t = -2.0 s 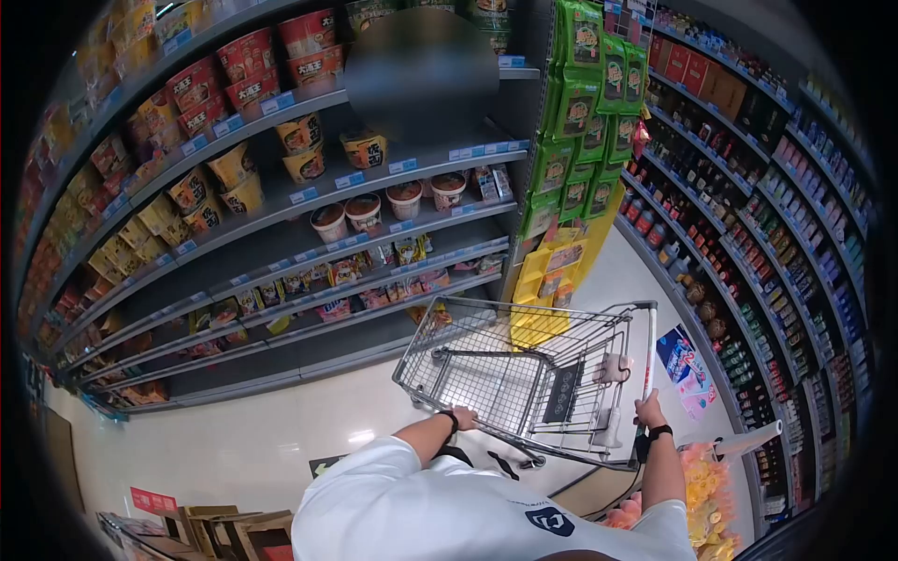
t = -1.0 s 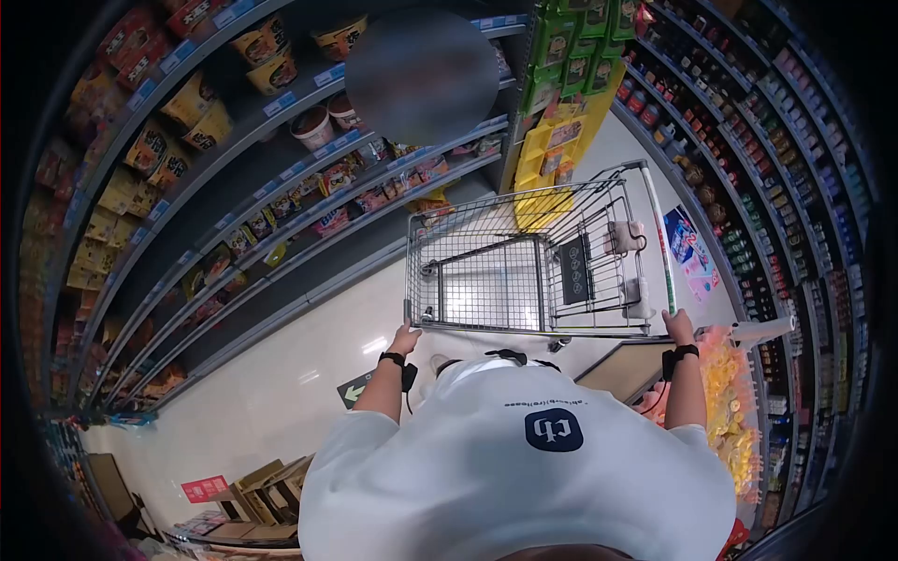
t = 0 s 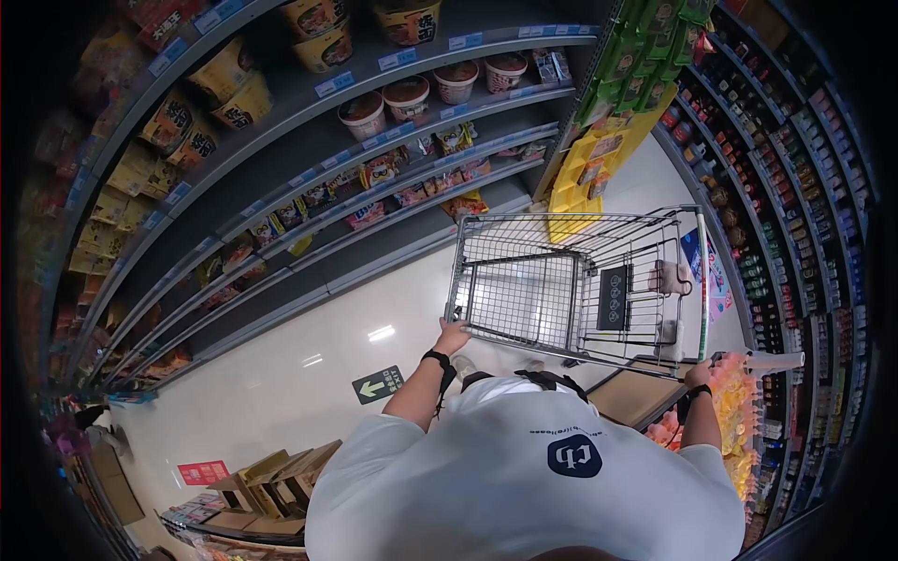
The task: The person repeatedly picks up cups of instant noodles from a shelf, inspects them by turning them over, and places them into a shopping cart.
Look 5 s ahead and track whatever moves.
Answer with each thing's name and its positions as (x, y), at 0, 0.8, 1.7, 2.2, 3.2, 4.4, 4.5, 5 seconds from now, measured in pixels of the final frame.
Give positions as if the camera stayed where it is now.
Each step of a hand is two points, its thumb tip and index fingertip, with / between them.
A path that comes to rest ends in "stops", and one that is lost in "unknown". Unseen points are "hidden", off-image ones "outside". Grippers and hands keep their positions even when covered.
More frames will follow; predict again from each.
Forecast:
metal wire shopping cart: (578, 288) (598, 294) (604, 288) (618, 291) stops
yellow instant noodle cup: (410, 21) (410, 21) (410, 21) (410, 21) outside (499, 137) (526, 143) (597, 184)
left hand: (473, 333)/(469, 325) (494, 314)/(503, 305) (399, 218)/(403, 216) (303, 126)/(312, 119) (416, 11)/outside (461, 131)/(472, 130) (501, 138)/(468, 113) (577, 167)/(561, 153)
right hand: (699, 366)/(708, 359) (707, 360)/(707, 360) (664, 286)/(678, 278) (475, 46)/(475, 34) (423, 16)/outside (540, 135)/(524, 122) (563, 143)/(555, 126) (609, 209)/(640, 175)

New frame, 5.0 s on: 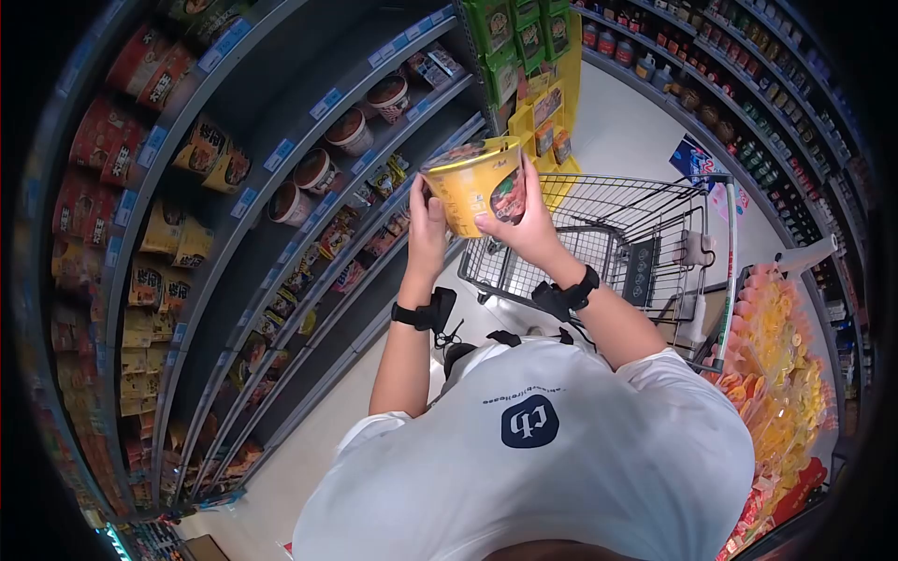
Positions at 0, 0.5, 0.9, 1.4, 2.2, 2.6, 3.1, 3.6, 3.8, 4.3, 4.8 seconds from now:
yellow instant noodle cup: (477, 188) (518, 178) (498, 185) (501, 185) (507, 178) (526, 186) (499, 181) (483, 204) (501, 187) (483, 207) (505, 200)
left hand: (430, 193)/(430, 175) (497, 189)/(468, 168) (467, 195)/(459, 169) (471, 196)/(446, 178) (515, 242)/(462, 164) (485, 188)/(491, 163) (450, 162)/(474, 147) (450, 156)/(476, 145) (465, 187)/(477, 147) (442, 146)/(473, 138) (466, 155)/(491, 158)
right hand: (481, 219)/(518, 152) (528, 198)/(560, 157) (530, 193)/(528, 161) (526, 186)/(542, 147) (569, 222)/(565, 152) (567, 186)/(568, 144) (518, 192)/(528, 174) (494, 215)/(518, 199) (500, 211)/(522, 197) (484, 220)/(513, 205) (500, 214)/(523, 205)

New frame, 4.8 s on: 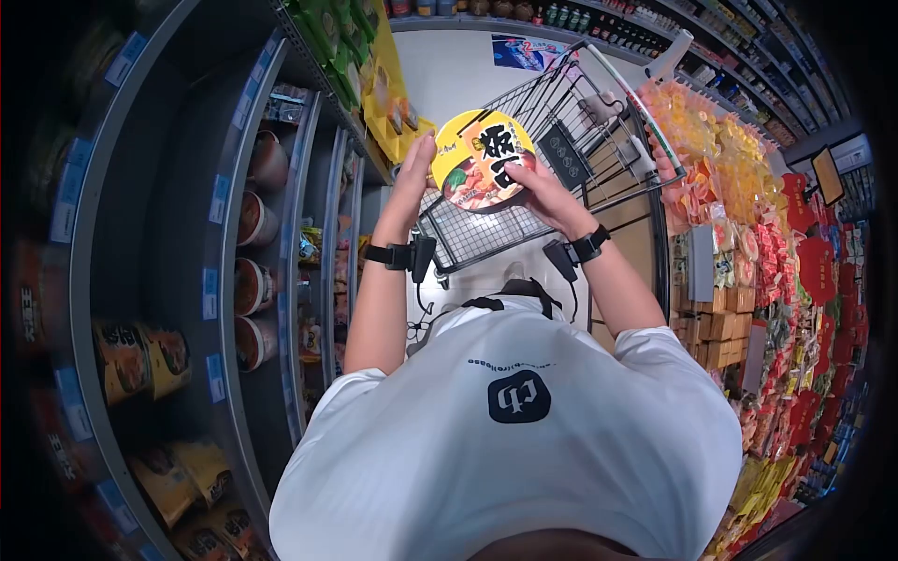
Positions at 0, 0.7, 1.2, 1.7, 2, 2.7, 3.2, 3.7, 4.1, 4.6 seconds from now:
yellow instant noodle cup: (483, 161) (536, 121) (544, 102) (535, 103) (522, 94) (520, 89) (523, 90) (524, 93) (518, 117) (516, 122)
left hand: (427, 141)/(435, 136) (514, 148)/(522, 98) (530, 141)/(530, 99) (545, 135)/(509, 102) (540, 123)/(495, 101) (528, 125)/(496, 85) (529, 127)/(498, 83) (529, 130)/(489, 89) (497, 118)/(489, 120) (499, 128)/(488, 132)
right hand: (507, 170)/(502, 154) (554, 140)/(537, 122) (558, 132)/(552, 102) (550, 132)/(543, 93) (533, 125)/(537, 87) (533, 120)/(523, 78) (536, 123)/(525, 79) (540, 119)/(527, 90) (535, 102)/(517, 123) (529, 123)/(522, 133)

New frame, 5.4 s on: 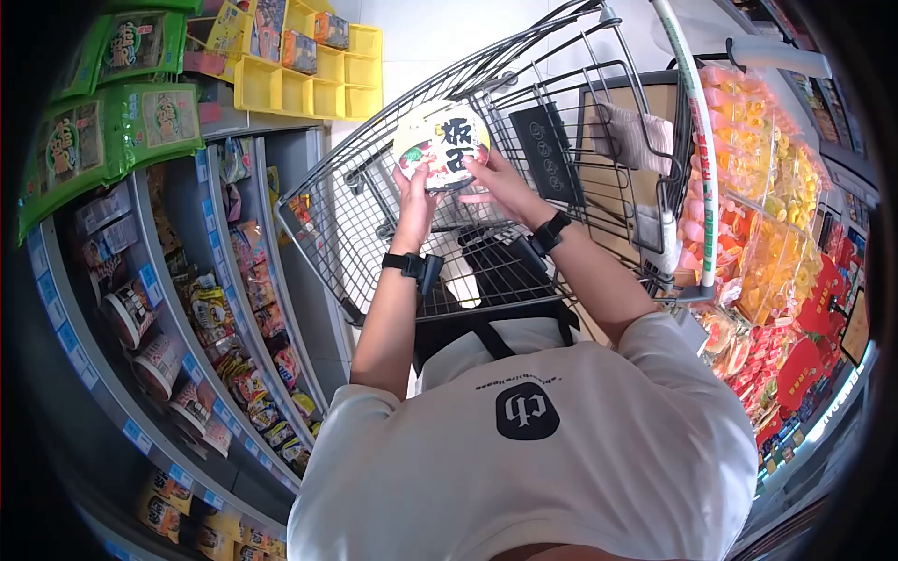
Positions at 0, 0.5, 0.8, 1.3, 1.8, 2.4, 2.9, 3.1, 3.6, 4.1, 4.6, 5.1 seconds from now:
yellow instant noodle cup: (441, 146) (469, 154) (464, 125) (462, 116) stops
yellow instant noodle cup: (161, 516) (161, 516) (161, 516) (161, 516) (161, 516) (161, 516) (161, 516) (161, 516) (161, 516) (179, 521) (190, 537) outside
left hand: (424, 164)/(413, 152) (455, 164)/(443, 156) (447, 149)/(436, 127) (413, 197)/(412, 175) (328, 378)/(327, 368) (435, 409)/(436, 406) (346, 465)/(344, 458) (308, 501)/(303, 495) (216, 536)/(206, 534) (197, 520)/(183, 522) (200, 546)/(190, 546) (236, 559)/outside
right hand: (466, 165)/(468, 146) (481, 159)/(481, 157) (481, 133)/(485, 130) (491, 177)/(493, 167) (412, 269)/(415, 271) (354, 351)/(354, 344) (287, 422)/(275, 412) (256, 467)/(248, 461) (183, 523)/(171, 515) (188, 523)/(165, 516) (196, 543)/(159, 527) outside/(193, 557)

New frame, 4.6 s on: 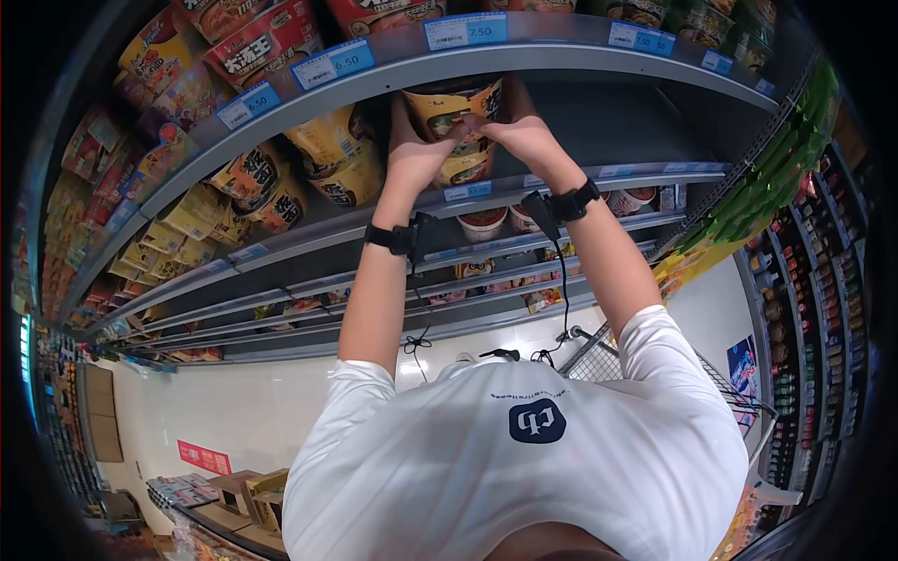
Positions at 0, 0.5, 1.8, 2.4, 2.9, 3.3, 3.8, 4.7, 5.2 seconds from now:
yellow instant noodle cup: (453, 109) (477, 146) (503, 429) (480, 497) (549, 524) (591, 519) (607, 530) (597, 543) (606, 527)
left hand: (473, 129)/(413, 86) (494, 205)/(415, 137) (506, 462)/(449, 388) (463, 515)/(430, 453) (529, 547)/(500, 489) (561, 541)/(520, 495) (580, 553)/(546, 506) outside/(571, 518) (579, 555)/(575, 509)
right hand: (472, 124)/(498, 74) (492, 199)/(532, 121) (517, 449)/(569, 386) (503, 533)/(543, 459) (566, 552)/(606, 485) (616, 541)/(638, 477) (632, 551)/(638, 496) (629, 557)/(638, 499) (639, 537)/(645, 480)

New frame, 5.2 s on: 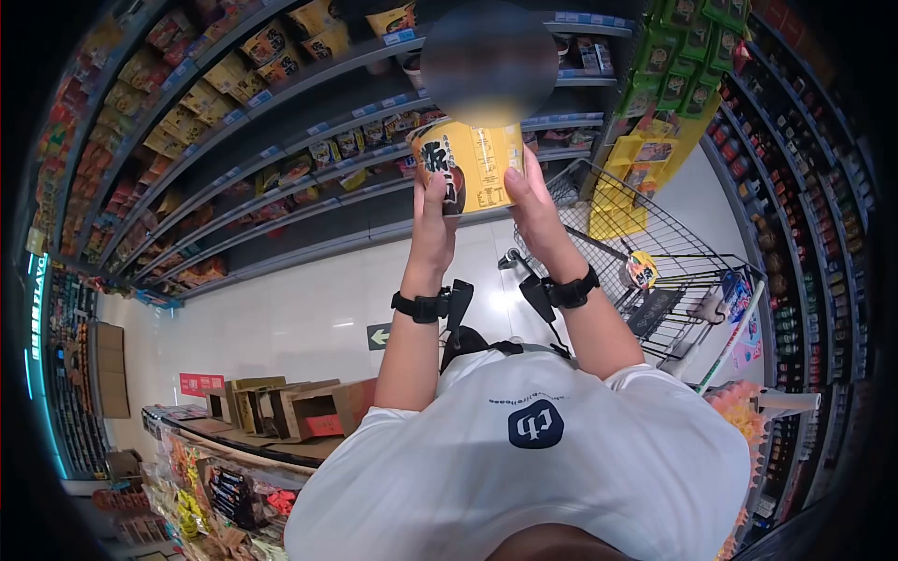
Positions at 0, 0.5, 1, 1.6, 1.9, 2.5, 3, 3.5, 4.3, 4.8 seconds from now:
yellow instant noodle cup: (470, 164) (472, 160) (482, 146) (484, 159) (488, 165) (488, 164) (488, 166) (495, 159) (482, 123) (429, 105)
left hand: (434, 173)/(440, 155) (448, 170)/(449, 158) (451, 156)/(445, 140) (435, 153)/(442, 140) (440, 151)/(449, 146) (434, 151)/(458, 147) (435, 153)/(458, 148) (436, 154)/(454, 164) (476, 189)/(450, 104) (453, 157)/(390, 94)
right hand: (510, 169)/(516, 141) (526, 162)/(533, 136) (531, 152)/(539, 130) (531, 150)/(506, 162) (536, 152)/(517, 142) (531, 152)/(521, 148) (532, 155)/(523, 150) (530, 161)/(541, 135) (484, 178)/(527, 96) (428, 151)/(482, 83)

